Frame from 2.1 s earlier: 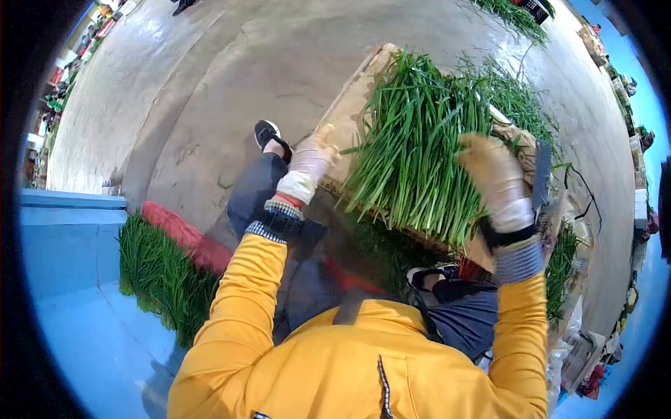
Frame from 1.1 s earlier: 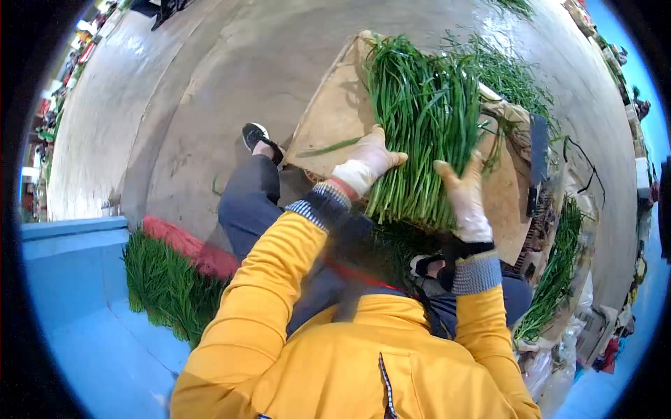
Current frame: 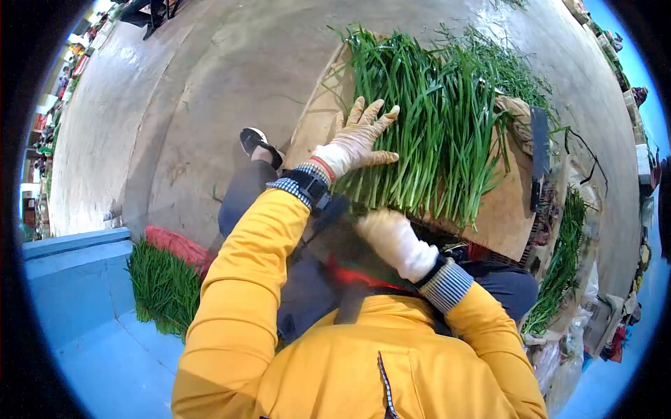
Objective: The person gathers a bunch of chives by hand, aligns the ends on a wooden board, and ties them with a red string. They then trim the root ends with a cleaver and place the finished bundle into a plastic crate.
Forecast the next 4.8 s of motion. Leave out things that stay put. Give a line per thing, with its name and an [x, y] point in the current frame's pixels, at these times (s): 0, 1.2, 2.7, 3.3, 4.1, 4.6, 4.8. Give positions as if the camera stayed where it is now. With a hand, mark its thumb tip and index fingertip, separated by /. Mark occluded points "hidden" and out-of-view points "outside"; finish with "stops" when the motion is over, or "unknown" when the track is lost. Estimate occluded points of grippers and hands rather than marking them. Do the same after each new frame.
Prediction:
bunch of green chives: hidden [422, 122] [440, 126] [419, 125] [426, 124] [422, 124] [420, 123]
right hand: [371, 228]/[370, 228] [433, 182]/[449, 152] [484, 165]/[485, 137] [464, 170]/[492, 138] [395, 227]/[395, 224] [403, 220]/[403, 216] [364, 212]/[366, 195]

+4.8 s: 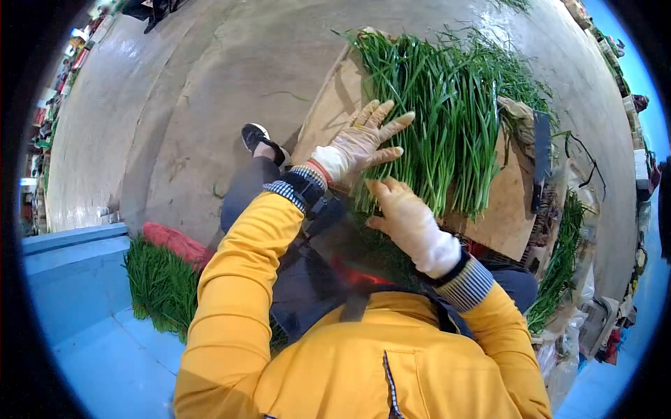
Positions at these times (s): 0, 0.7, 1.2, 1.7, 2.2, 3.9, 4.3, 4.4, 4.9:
bunch of green chives: [430, 124] [427, 124] [432, 121] [443, 132] [446, 124] [423, 120] [428, 116] [432, 118] [446, 133]
left hand: [396, 153]/[406, 115] [380, 128]/[371, 86] [421, 132]/[396, 89] [412, 125]/[393, 99] [368, 113]/[351, 91] [444, 163]/[453, 141] [443, 164]/[464, 141] [444, 164]/[466, 140] [445, 147]/[467, 131]
right hand: [373, 211]/[375, 193] [421, 247]/[418, 221] [433, 148]/[471, 124] [463, 167]/[491, 151] [491, 171]/[494, 158] [423, 98]/[423, 97] [433, 157]/[430, 141] [401, 191]/[396, 175] [490, 203]/[491, 197]

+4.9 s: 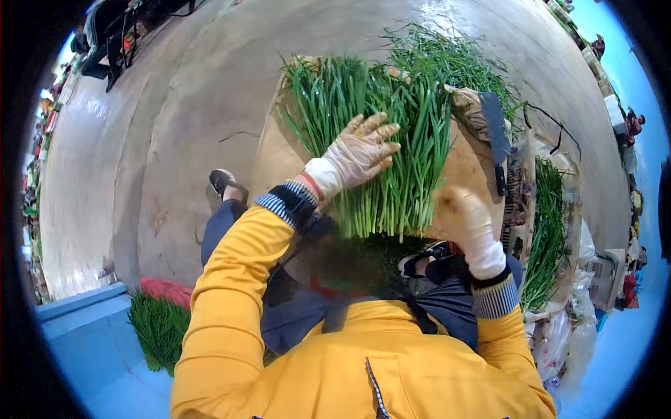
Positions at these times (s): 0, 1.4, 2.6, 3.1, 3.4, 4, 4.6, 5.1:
bunch of green chives: [383, 145] [404, 145] [391, 139] [386, 141] stops
single chive leaf: hidden hidden [457, 173] [488, 233] [517, 163] hidden hidden hidden
left hand: [384, 158]/[402, 137] [425, 149]/[446, 129] [410, 170]/[433, 160] [426, 172]/[440, 160] [423, 171]/[440, 160] [415, 159]/[415, 154] [416, 168]/[444, 159] [412, 174]/[443, 166]
right hand: [436, 204]/[437, 197] [448, 179]/[449, 176] [443, 172]/[438, 181] [453, 240]/[451, 237] [524, 166]/[516, 165] [436, 202]/[436, 197] [479, 244]/[466, 238] [439, 200]/[436, 192]

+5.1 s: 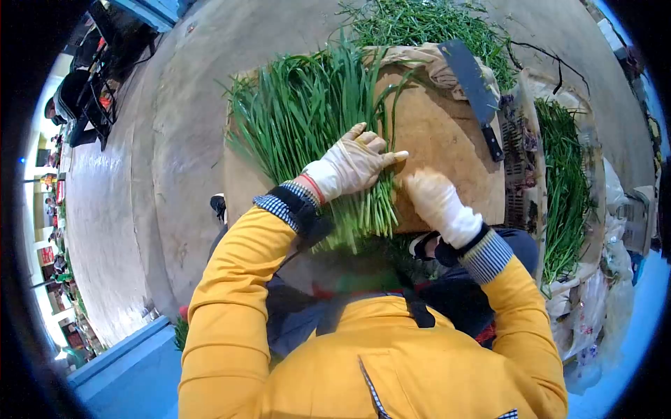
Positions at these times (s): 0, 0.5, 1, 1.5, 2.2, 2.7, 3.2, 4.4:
bunch of green chives: [333, 138] [329, 143] [327, 146] [325, 143] [325, 143] [322, 146] [315, 155] [291, 154]
left hand: [374, 166]/[407, 147] [368, 168]/[393, 149] [373, 163]/[394, 150] [376, 162]/[392, 151] [371, 163]/[395, 144] [375, 154]/[389, 129] [323, 137]/[320, 101] [307, 186]/[255, 171]
right hand: [414, 187]/[410, 178] [398, 201]/[402, 177] [390, 205]/[385, 188] [402, 296]/[393, 292] [431, 272]/[415, 260] [373, 186]/[381, 179] [462, 64]/[461, 37] [325, 183]/[305, 164]

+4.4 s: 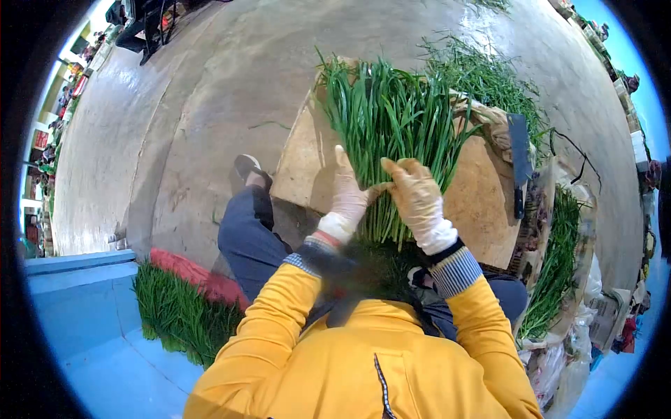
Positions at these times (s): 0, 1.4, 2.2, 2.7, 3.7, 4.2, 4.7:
left hand: [376, 178]/[335, 145] [346, 182]/[329, 152] [359, 181]/[329, 151] [355, 177]/[336, 151] [380, 169]/[374, 132] [376, 166]/[369, 128] [389, 139]/[339, 99]
right hand: [402, 181]/[396, 158] [417, 187]/[425, 164] [362, 203]/[364, 195] [430, 130]/[430, 125] [391, 186]/[387, 176] [495, 94]/[515, 69] [444, 148]/[474, 137]

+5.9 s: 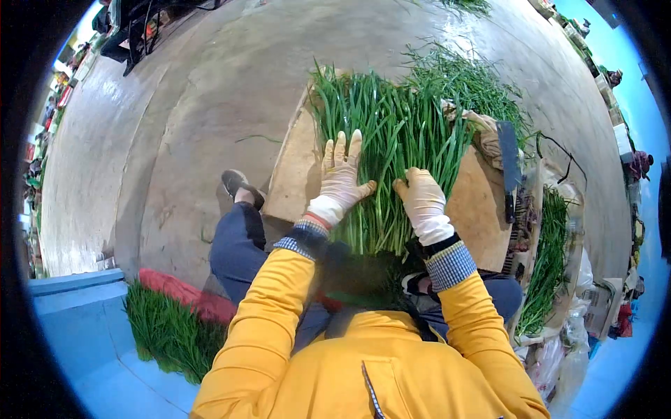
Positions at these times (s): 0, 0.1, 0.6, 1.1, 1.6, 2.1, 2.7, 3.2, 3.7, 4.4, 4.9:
bunch of green chives: [386, 157] [386, 159] [391, 156] [399, 161] [389, 163] [401, 164] [472, 144] [574, 129] [430, 186] [456, 172] [404, 166]
left hand: [371, 182]/[355, 131] [372, 182]/[355, 132] [418, 197]/[433, 171] [410, 172]/[419, 140] [376, 143]/[342, 123] [410, 149]/[404, 142] [452, 174]/[447, 112] [549, 152]/[533, 96] [404, 167]/[416, 148] [394, 185]/[422, 156] [335, 143]/[360, 115]
right hand: [397, 178]/[409, 174] [401, 178]/[413, 180] [413, 230]/[411, 221] [509, 107]/[507, 104] [432, 150]/[433, 152] [398, 168]/[395, 148] [452, 176]/[452, 131] [526, 145]/[553, 94] [415, 187]/[432, 144] [428, 179]/[453, 148] [363, 214]/[371, 151]

